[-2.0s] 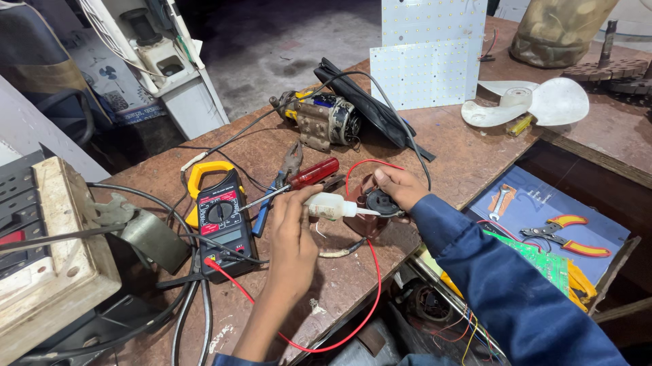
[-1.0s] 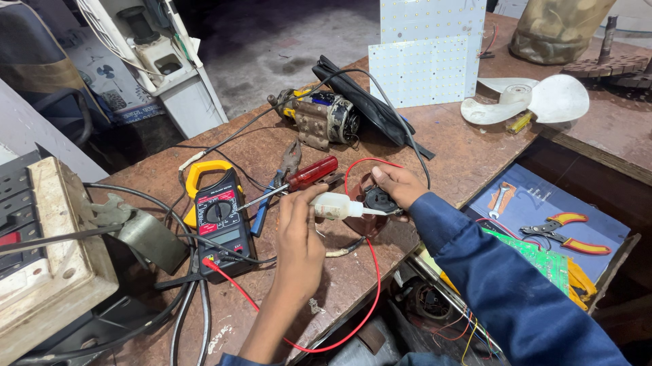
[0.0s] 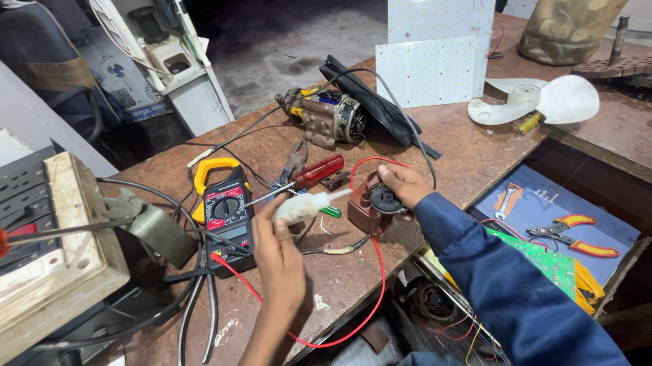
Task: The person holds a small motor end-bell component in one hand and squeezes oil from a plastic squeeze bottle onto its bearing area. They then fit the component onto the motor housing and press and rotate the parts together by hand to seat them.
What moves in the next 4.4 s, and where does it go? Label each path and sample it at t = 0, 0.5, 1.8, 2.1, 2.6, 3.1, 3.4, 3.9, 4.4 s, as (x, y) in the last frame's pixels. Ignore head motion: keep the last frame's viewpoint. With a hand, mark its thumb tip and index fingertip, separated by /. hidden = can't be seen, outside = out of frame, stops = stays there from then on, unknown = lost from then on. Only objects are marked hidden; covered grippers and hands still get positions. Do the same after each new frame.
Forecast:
white plastic squeeze bottle: (304, 206) (296, 228) (283, 235) (291, 272) (312, 270) (300, 294) (303, 285) (298, 278) (294, 275)
round black end-bell cap: (386, 199) (374, 210) (374, 251) stops
bare steel pliers: (202, 283) (202, 283) (202, 283) (202, 283) (202, 283) (211, 274) (210, 275) (218, 274) (211, 304)
left hand: (279, 221)/(283, 199) (296, 248)/(286, 241) (291, 258)/(276, 259) (295, 302)/(278, 295) (275, 302)/(264, 297) (249, 292)/(211, 274) (254, 281)/(223, 287) (258, 270)/(226, 282) (234, 312)/(190, 313)
right hand: (380, 166)/(372, 183) (366, 210)/(372, 196) (332, 239)/(331, 235) (299, 283)/(297, 277) (318, 284)/(312, 262) (302, 310)/(296, 282) (305, 303)/(302, 276) (297, 294)/(299, 267) (292, 289)/(292, 262)

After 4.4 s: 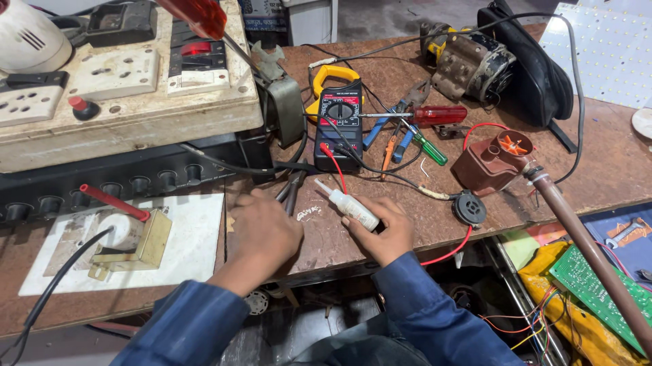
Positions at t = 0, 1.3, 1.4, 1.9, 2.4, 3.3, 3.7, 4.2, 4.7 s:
white plastic squeeze bottle: (354, 209) (341, 220) stops
bare steel pliers: (289, 193) (279, 215) (279, 212) (274, 225) (278, 225) (268, 208) (278, 216) (269, 219) (265, 202)
left hand: (290, 218)/(255, 201) (265, 252)/(257, 216) (264, 252)/(257, 214) (254, 257)/(251, 213) (261, 259)/(257, 219) (253, 255)/(252, 206) (256, 255)/(261, 207) (247, 254)/(249, 207) (249, 249)/(244, 195)
right hand: (347, 221)/(357, 198) (339, 236)/(341, 209) (338, 237)/(340, 210) (337, 239)/(340, 215) (342, 244)/(337, 212) (338, 241)/(336, 212) stops

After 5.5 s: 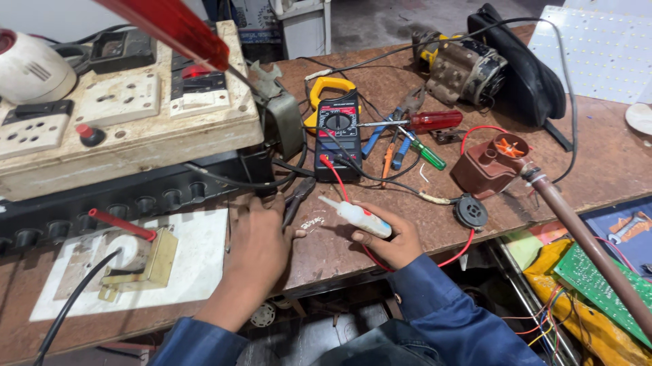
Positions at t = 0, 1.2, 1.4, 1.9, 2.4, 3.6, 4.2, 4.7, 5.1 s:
white plastic squeeze bottle: (364, 219) (418, 196) (422, 195) (427, 190) (407, 193) (397, 179) (407, 183) (416, 178) (417, 172)
round black end-bell cap: (471, 212) (460, 217) (458, 217) (454, 223) (524, 176) (487, 164) (483, 163) (484, 165) (477, 170)
bare steel pliers: (295, 201) (274, 207) stops
brown motor housing with pipe: (490, 167) (490, 167) (490, 167) (490, 167) (490, 167) (469, 176) (469, 173) stops
left hand: (291, 232)/(279, 197) (420, 208)/(412, 189) (423, 206)/(417, 189) (418, 204)/(416, 184) (405, 206)/(400, 191) (394, 185)/(392, 165) (401, 190)/(399, 169) (408, 185)/(409, 164) (407, 180)/(408, 159)
right hand: (354, 238)/(359, 206) (433, 213)/(425, 193) (450, 232)/(466, 201) (437, 239)/(460, 217) (493, 187)/(528, 169) (475, 180)/(476, 156) (453, 189)/(490, 142) (457, 196)/(480, 148) (456, 208)/(468, 154)

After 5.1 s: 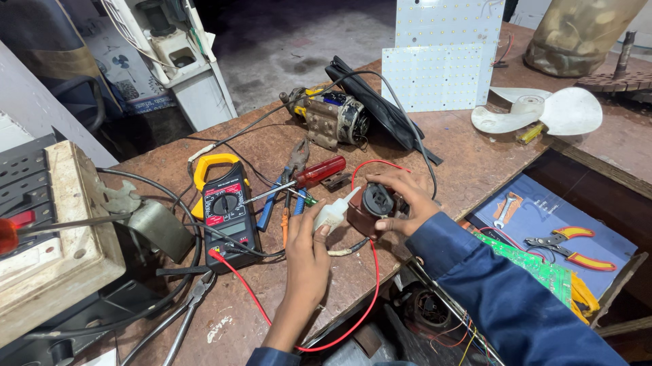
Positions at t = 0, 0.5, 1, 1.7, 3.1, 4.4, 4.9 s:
left hand: (323, 224)/(320, 203) (322, 228)/(324, 204) (311, 235)/(325, 199) (318, 229)/(329, 188) (310, 242)/(325, 197) (307, 245)/(325, 199) (308, 240)/(326, 193)

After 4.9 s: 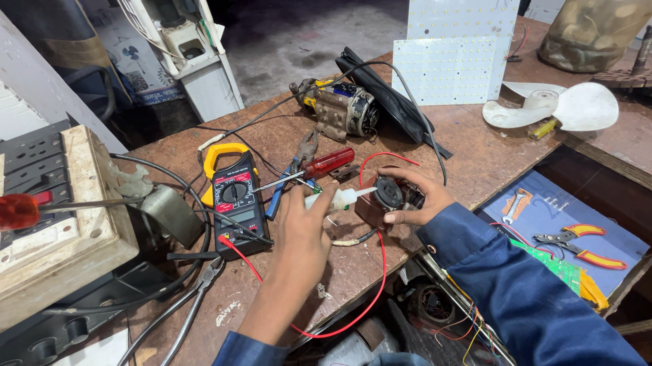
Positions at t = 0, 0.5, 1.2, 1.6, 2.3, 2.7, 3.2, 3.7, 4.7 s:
left hand: (315, 231)/(333, 184) (324, 237)/(335, 190) (318, 230)/(339, 184) (322, 228)/(345, 185) (317, 219)/(339, 176) (321, 225)/(342, 183) (315, 221)/(335, 177) (319, 217)/(330, 174) (314, 227)/(328, 188)

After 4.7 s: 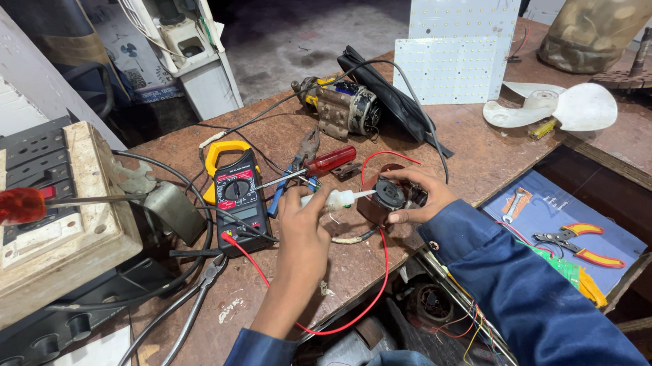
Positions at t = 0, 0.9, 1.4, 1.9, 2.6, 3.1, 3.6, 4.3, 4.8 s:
left hand: (315, 225)/(329, 186) (323, 236)/(338, 194) (320, 236)/(335, 195) (318, 235)/(334, 196) (316, 235)/(334, 195) (313, 230)/(330, 191) (316, 232)/(335, 194) (328, 219)/(315, 197) (327, 228)/(322, 209)

